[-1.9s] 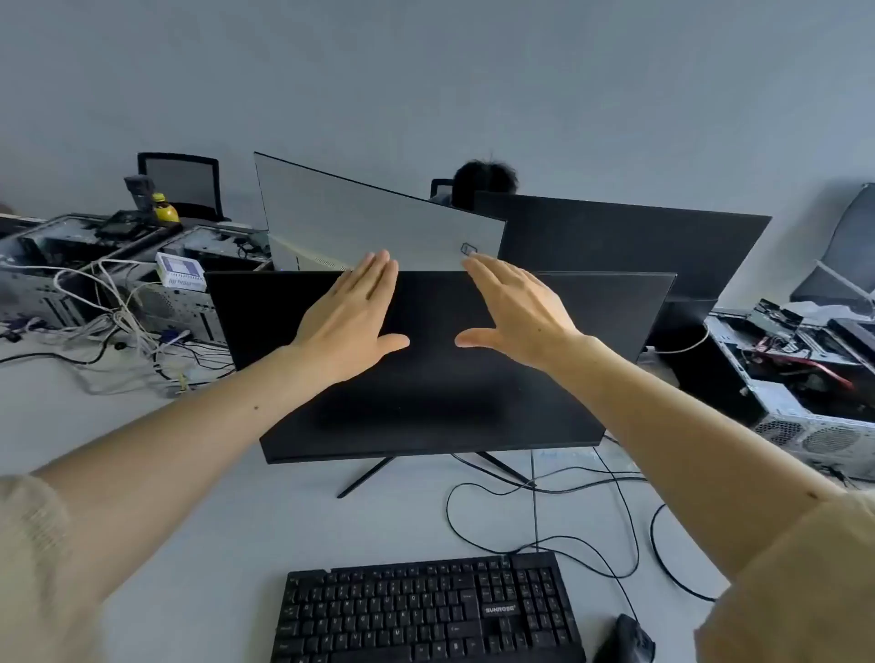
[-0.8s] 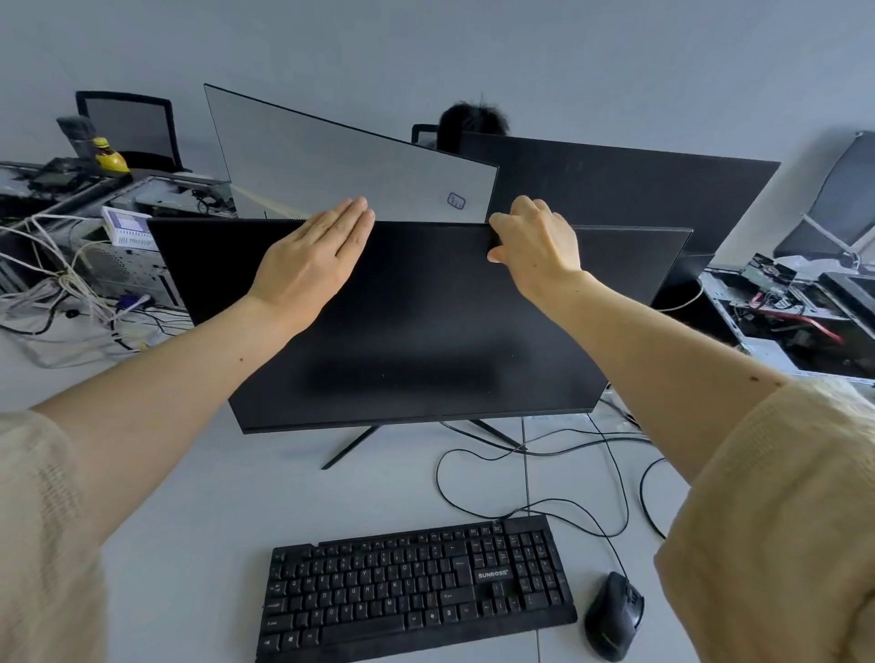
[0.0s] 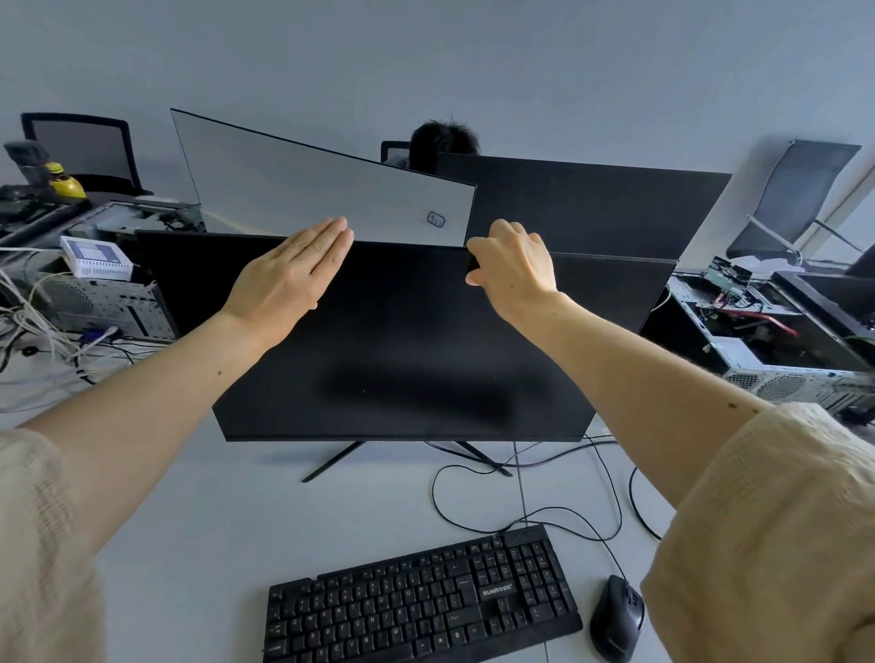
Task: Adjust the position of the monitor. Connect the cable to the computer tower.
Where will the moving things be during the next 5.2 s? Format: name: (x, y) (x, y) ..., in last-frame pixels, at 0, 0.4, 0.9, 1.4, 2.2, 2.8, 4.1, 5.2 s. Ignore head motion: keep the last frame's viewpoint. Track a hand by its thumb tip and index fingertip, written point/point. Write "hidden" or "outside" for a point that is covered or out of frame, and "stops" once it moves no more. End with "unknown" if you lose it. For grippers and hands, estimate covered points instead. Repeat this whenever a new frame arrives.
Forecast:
black cable with plug: hidden hidden hidden hidden (768, 437) (768, 437) (760, 419) (756, 418)
left hand: (294, 289)/(337, 226) (293, 288)/(335, 224) (294, 292)/(335, 227) (433, 302)/(450, 234) (802, 388)/(836, 337) (783, 415)/(797, 375) (747, 416)/(782, 371) (745, 421)/(782, 373)
right hand: (474, 270)/(482, 261) (471, 270)/(482, 261) (470, 271)/(481, 254) (523, 293)/(536, 242) (869, 404)/(870, 404) (781, 438)/(785, 432) (767, 431)/(762, 426) (763, 431)/(757, 431)

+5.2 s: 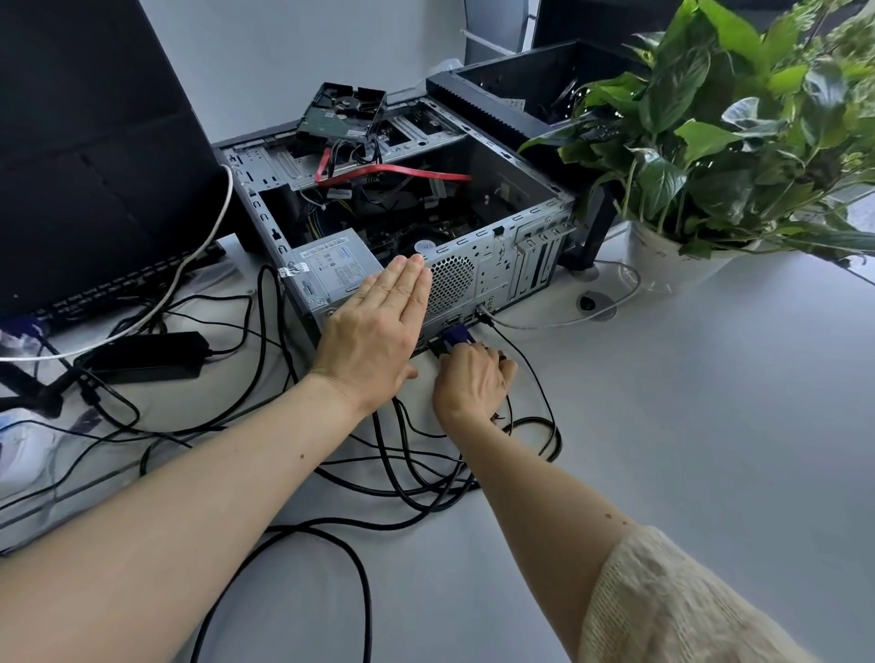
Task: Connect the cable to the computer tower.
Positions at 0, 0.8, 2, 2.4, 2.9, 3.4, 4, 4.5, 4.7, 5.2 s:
black cable with plug: (440, 349) (442, 345) (489, 351) (490, 346) (493, 337) (483, 330) stops
left hand: (403, 381)/(415, 272) (410, 385)/(418, 269) (432, 359)/(444, 243) (432, 361)/(444, 245) (437, 359)/(447, 242) (436, 359)/(447, 240) (432, 362)/(445, 245) (436, 358)/(449, 241) (433, 356)/(447, 240) (436, 349)/(450, 234)
right hand: (458, 362)/(451, 366) (455, 349)/(450, 357) (505, 361)/(505, 354) (494, 356)/(504, 345) (497, 341)/(499, 335) (487, 338)/(489, 326) (487, 334)/(490, 319) (483, 329)/(487, 317) (484, 326)/(487, 316) (488, 330)/(486, 327)

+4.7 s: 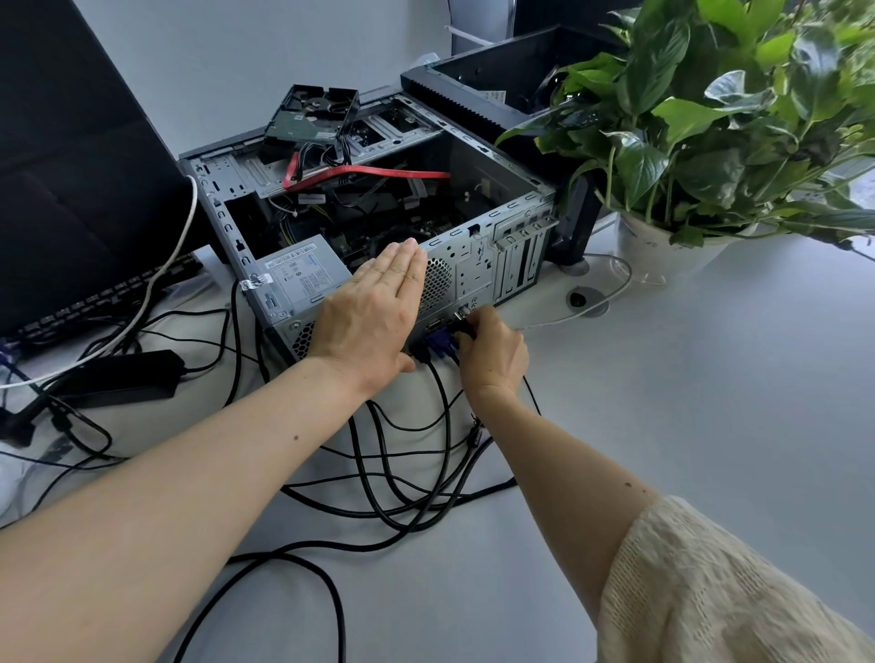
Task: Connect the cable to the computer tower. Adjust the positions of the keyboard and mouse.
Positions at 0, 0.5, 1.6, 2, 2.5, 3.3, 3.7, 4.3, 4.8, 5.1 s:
left hand: (410, 365)/(416, 242) (413, 358)/(419, 235) (421, 379)/(422, 241) (417, 439)/(405, 290) (327, 605)/(294, 411) outside unknown
right hand: (467, 330)/(471, 319) (472, 334)/(470, 330) (463, 325)/(469, 323) (451, 357)/(467, 337) (358, 500)/(385, 412) outside unknown

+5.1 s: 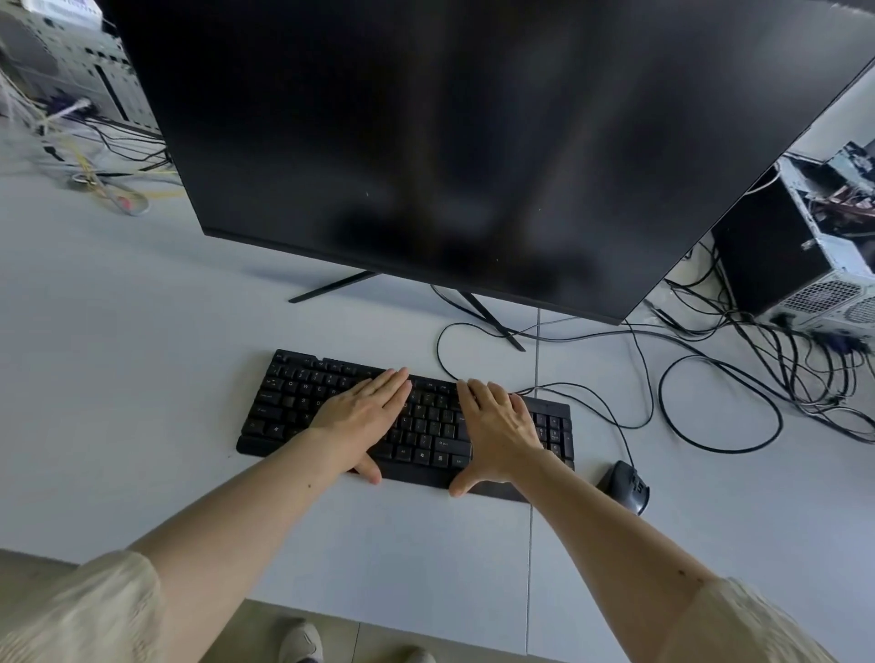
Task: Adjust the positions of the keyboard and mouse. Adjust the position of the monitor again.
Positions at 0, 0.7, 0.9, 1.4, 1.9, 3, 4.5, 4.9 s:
black keyboard: (407, 427) (383, 393) stops
black wired mouse: (625, 488) (625, 488) (625, 488) (625, 488) (625, 488) (582, 458) (573, 429) (573, 429)
left hand: (385, 472)/(409, 369) (360, 433)/(384, 337) (359, 432)/(382, 335) (358, 436)/(381, 339) (415, 447)/(440, 348) (515, 549)/(513, 467) (301, 216)/(250, 124) (297, 80)/outside
right hand: (449, 493)/(461, 380) (417, 457)/(430, 356) (416, 454)/(428, 353) (417, 457)/(426, 352) (487, 398)/(509, 363) (564, 482)/(596, 449) (584, 241)/(673, 184) (555, 87)/outside

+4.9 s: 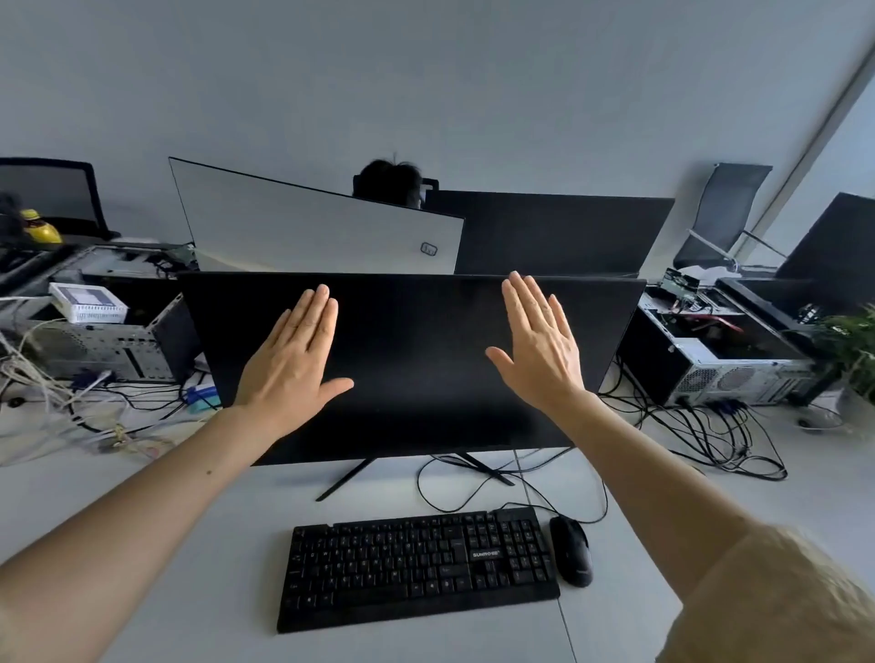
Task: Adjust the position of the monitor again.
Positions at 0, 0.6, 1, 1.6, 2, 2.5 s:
left hand: (348, 381)/(325, 301) (371, 344)/(341, 264) (369, 350)/(341, 266) stops
right hand: (493, 350)/(512, 283) (470, 324)/(493, 267) (474, 325)/(493, 270) (477, 312)/(491, 273) (475, 313)/(491, 272) (480, 321)/(492, 274)

